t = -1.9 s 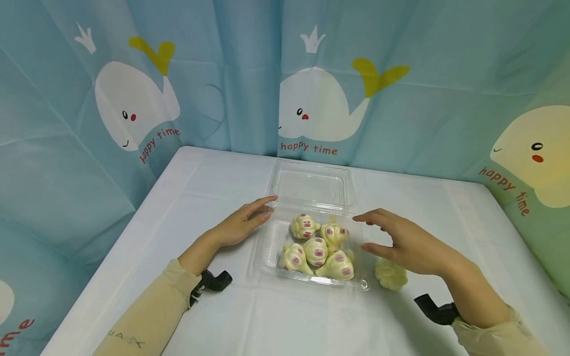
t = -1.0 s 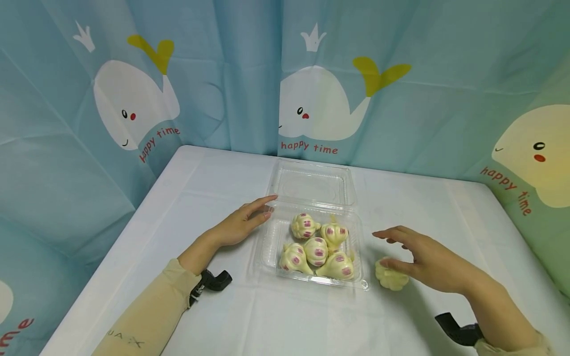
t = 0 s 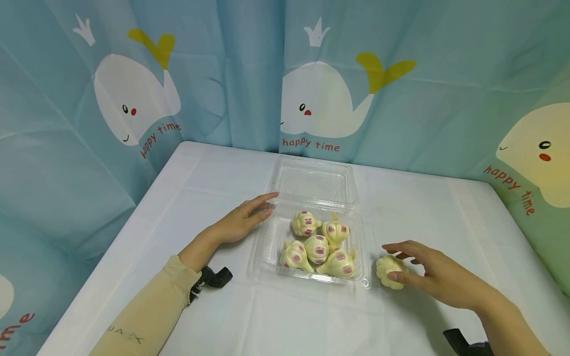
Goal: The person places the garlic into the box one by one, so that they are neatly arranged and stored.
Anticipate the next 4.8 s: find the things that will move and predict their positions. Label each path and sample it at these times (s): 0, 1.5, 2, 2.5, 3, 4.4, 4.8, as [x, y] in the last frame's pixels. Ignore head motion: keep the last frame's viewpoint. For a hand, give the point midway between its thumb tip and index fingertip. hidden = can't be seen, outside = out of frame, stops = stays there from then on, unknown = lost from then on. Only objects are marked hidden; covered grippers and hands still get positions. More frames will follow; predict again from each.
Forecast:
white garlic bulb with purple marks: [390, 271] [390, 267] [390, 258] [389, 244] [379, 233] [341, 219] [331, 219]
right hand: [397, 263] [395, 263] [395, 255] [395, 244] [385, 233] [346, 225] [337, 226]

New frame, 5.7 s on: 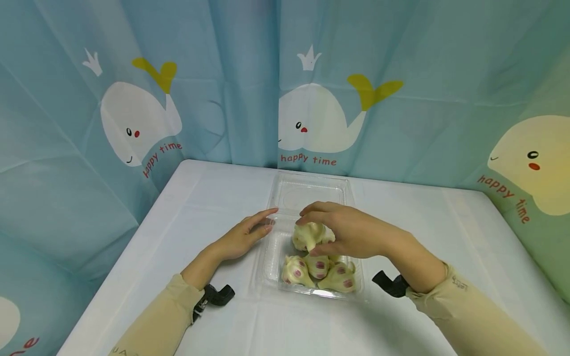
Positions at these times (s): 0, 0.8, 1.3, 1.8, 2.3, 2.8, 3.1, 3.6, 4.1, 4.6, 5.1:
white garlic bulb with purple marks: [309, 233] [294, 232] [288, 234] [286, 238] stops
right hand: [316, 242] [300, 241] [295, 240] [294, 243] [296, 245] [297, 239] [298, 242] [298, 238] [303, 234] [320, 227] [338, 223]

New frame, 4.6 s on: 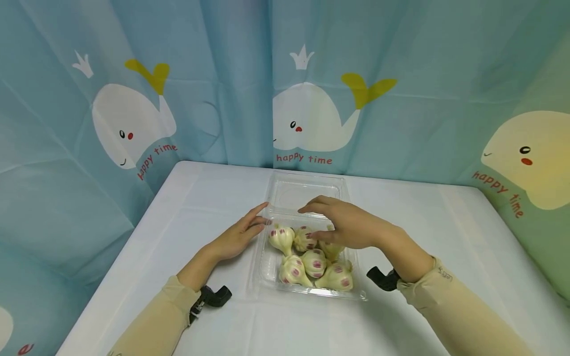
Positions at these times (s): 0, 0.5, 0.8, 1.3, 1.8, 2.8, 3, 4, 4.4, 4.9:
right hand: [316, 226] [333, 221] [342, 218] [360, 216] [363, 221] stops

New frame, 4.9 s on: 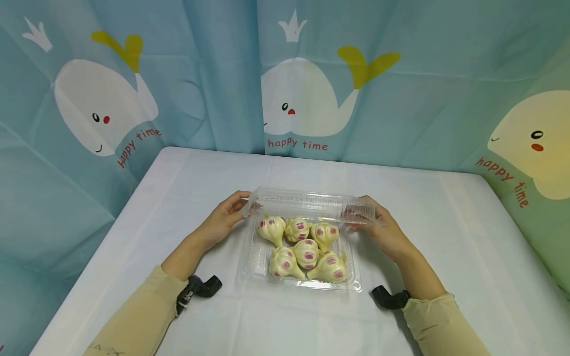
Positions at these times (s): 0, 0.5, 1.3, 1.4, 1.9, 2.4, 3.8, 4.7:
left hand: [266, 205] [266, 205] [265, 201] [266, 202] [267, 204] [268, 204] [259, 266] [261, 268]
right hand: [359, 213] [358, 214] [359, 212] [358, 212] [359, 213] [359, 213] [360, 210] [363, 203]

